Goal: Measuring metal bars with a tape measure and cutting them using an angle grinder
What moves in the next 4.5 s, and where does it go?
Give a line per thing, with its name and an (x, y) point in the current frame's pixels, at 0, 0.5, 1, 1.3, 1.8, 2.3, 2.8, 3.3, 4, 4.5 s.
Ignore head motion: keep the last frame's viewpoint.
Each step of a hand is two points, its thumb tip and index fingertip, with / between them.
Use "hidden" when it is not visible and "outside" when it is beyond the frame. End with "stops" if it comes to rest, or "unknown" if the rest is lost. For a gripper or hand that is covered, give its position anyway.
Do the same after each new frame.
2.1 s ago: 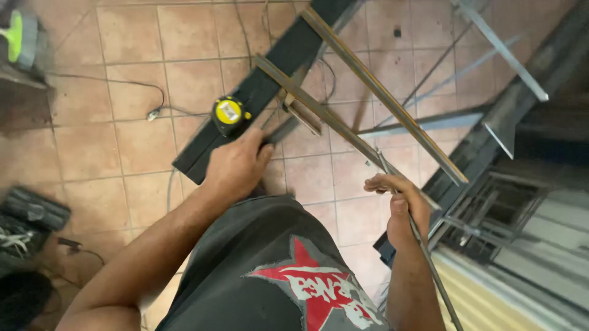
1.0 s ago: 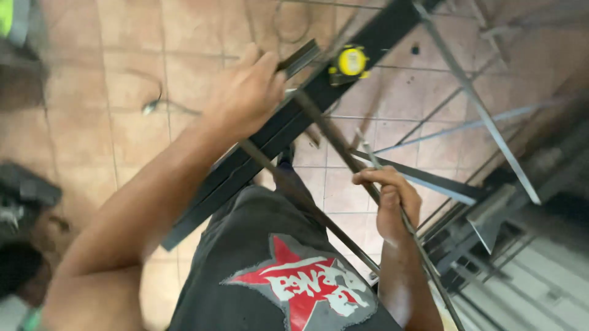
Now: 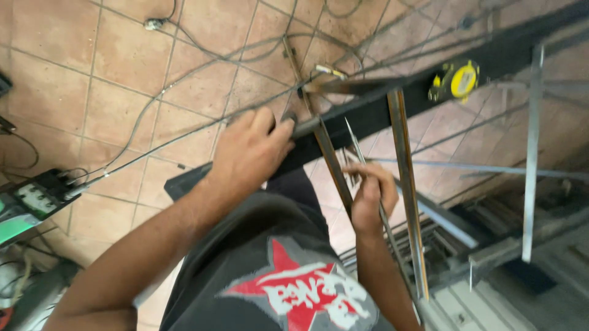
short dark angle iron piece: (281, 138) (259, 143) (265, 144) (270, 138) (273, 138) (274, 138) (272, 137) (274, 135) (274, 135) (267, 132)
long pointed metal scriber rod: (387, 225) (372, 209) (370, 227) (358, 240) (358, 235) (350, 241) (337, 249) (341, 238) (340, 238) (379, 243)
left hand: (290, 138)/(288, 128) (285, 131)/(291, 117) (290, 127)/(285, 129) (295, 128)/(284, 130) (298, 127)/(283, 131) (298, 131)/(282, 131) (298, 130)/(283, 132) (297, 131)/(283, 132) (295, 133)/(284, 130) (281, 131)/(277, 120)
right hand: (373, 171)/(358, 170) (363, 174)/(355, 161) (357, 201)/(344, 200) (336, 192)/(329, 198) (332, 183)/(331, 190) (324, 169)/(319, 168) (315, 169)/(317, 179) (323, 169)/(320, 180) (318, 168)/(320, 177) (362, 191)/(354, 187)

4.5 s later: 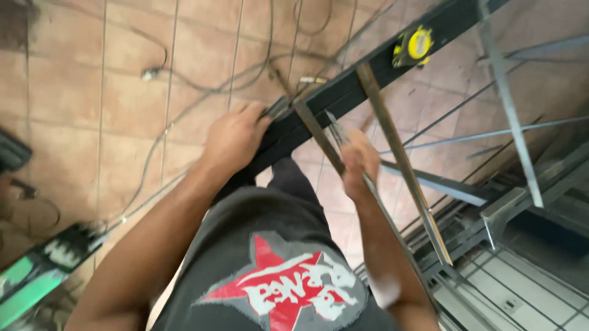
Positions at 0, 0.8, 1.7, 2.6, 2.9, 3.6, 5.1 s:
short dark angle iron piece: (258, 124) (333, 94) (362, 77) (373, 76) (372, 75) (374, 67) (375, 70)
long pointed metal scriber rod: (377, 198) (426, 216) (452, 200) (454, 182) (499, 121) (477, 98) (444, 127)
long rusty angle iron bar: (405, 164) (404, 156) (425, 150) (417, 151) (424, 156) stops
left hand: (269, 121)/(264, 113) (344, 98)/(335, 89) (379, 75)/(369, 64) (383, 66)/(382, 68) (380, 62)/(382, 64) (382, 57)/(384, 53) (382, 57)/(380, 61)
right hand: (349, 152)/(345, 155) (412, 167)/(420, 161) (437, 152)/(444, 148) (438, 146)/(447, 140) (462, 83)/(441, 77) (446, 80)/(430, 82) (411, 88)/(410, 97)

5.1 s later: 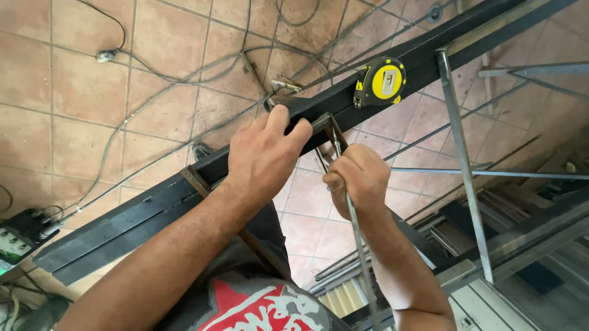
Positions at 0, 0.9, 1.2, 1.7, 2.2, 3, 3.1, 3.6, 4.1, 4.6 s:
short dark angle iron piece: (290, 143) (291, 144) (292, 141) (309, 201) outside outside outside (380, 329) (399, 328) outside
long pointed metal scriber rod: (357, 234) (348, 239) (371, 263) outside outside outside outside outside outside outside
left hand: (300, 127)/(296, 132) (304, 129)/(295, 140) (305, 124)/(294, 138) (340, 179)/(344, 173) outside outside outside (398, 330)/(403, 330) (416, 320)/(409, 322) (425, 328)/(425, 323)
right hand: (322, 181)/(333, 177) (321, 167)/(332, 180) (313, 189)/(325, 191) outside outside outside outside outside outside outside

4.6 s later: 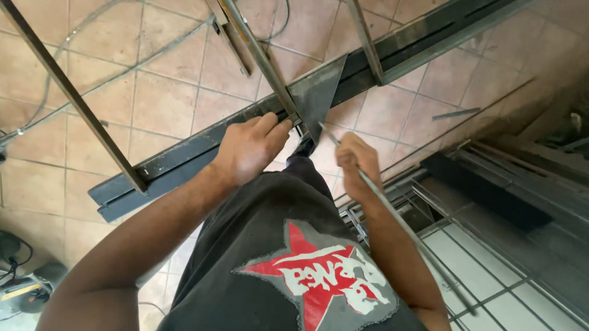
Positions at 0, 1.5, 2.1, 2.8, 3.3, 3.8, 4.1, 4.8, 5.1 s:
short dark angle iron piece: (262, 136) (259, 136) (257, 135) (255, 135) (249, 133) (249, 133) (247, 155) (256, 246) (198, 246)
long pointed metal scriber rod: (398, 217) (374, 203) (376, 204) (321, 207) (297, 206) (349, 184) (327, 239) (251, 329) (156, 315)
long rusty angle iron bar: (256, 51) (256, 51) (256, 51) (256, 51) (256, 51) (256, 51) (256, 51) (256, 51) outside
left hand: (285, 131)/(287, 126) (283, 126)/(284, 125) (282, 123)/(281, 128) (277, 128)/(272, 133) (272, 124)/(266, 129) (271, 125)/(268, 128) (272, 156)/(265, 134) (213, 123)/(208, 119) (224, 25)/(226, 1)
right hand: (341, 156)/(339, 166) (320, 144)/(320, 159) (322, 143)/(321, 159) (276, 137)/(296, 152) (268, 128)/(286, 144) (316, 114)/(318, 129) (306, 168)/(297, 167) (247, 263)/(249, 255) (179, 256)/(187, 257)

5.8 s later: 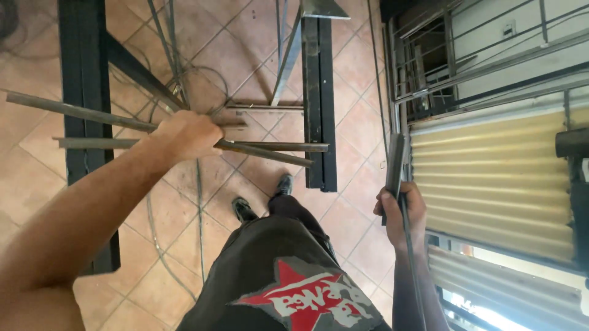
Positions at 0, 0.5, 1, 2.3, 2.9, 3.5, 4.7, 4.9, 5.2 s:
short dark angle iron piece: (393, 178) (380, 137) (341, 154) (330, 152) (326, 155) (325, 155) (324, 131) stops
long pointed metal scriber rod: (410, 253) (393, 202) (344, 216) (352, 213) (343, 209) (343, 209) (349, 144) (351, 136) (357, 148)
long rusty angle iron bar: (161, 130) (176, 33) (202, 114) (239, 121) stops
long rusty angle iron bar: (191, 145) (203, 58) (215, 68) stops
left hand: (221, 155)/(209, 145) (225, 74)/(216, 57) (245, 118)/(238, 112) (346, 151)/(343, 151) (350, 145)/(344, 149) (349, 146)/(342, 149) (352, 135)/(344, 139) (350, 137)/(342, 140) (351, 141)/(342, 142)
right hand: (386, 191)/(384, 192) (375, 150)/(375, 150) (338, 164)/(344, 160) (344, 192)/(338, 186) (326, 201)/(328, 198) (326, 200)/(329, 198) (322, 115)/(328, 131) (323, 104)/(327, 123) (328, 116)/(332, 135)

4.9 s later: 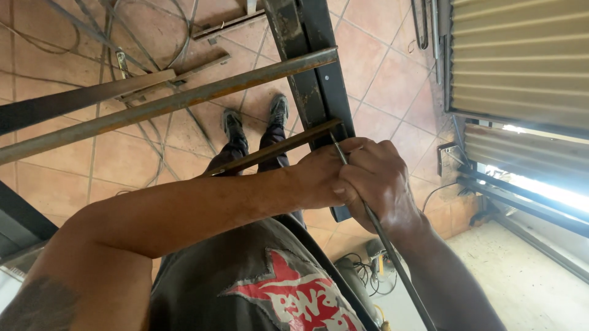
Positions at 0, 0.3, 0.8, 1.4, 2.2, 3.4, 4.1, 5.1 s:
short dark angle iron piece: (336, 167) (337, 168) (338, 169) (360, 245) (353, 215) outside outside hidden
long pointed metal scriber rod: (385, 241) (396, 242) (396, 237) outside (455, 151) outside outside hidden
left hand: (378, 177)/(366, 170) (379, 184)/(366, 174) (377, 190)/(363, 175) (374, 245)/(369, 249) (372, 222)/(360, 221) outside outside outside
right hand: (329, 188)/(341, 188) (340, 187)/(351, 195) (343, 180)/(347, 190) (453, 286)/(414, 261) (438, 214)/(411, 215) outside outside outside

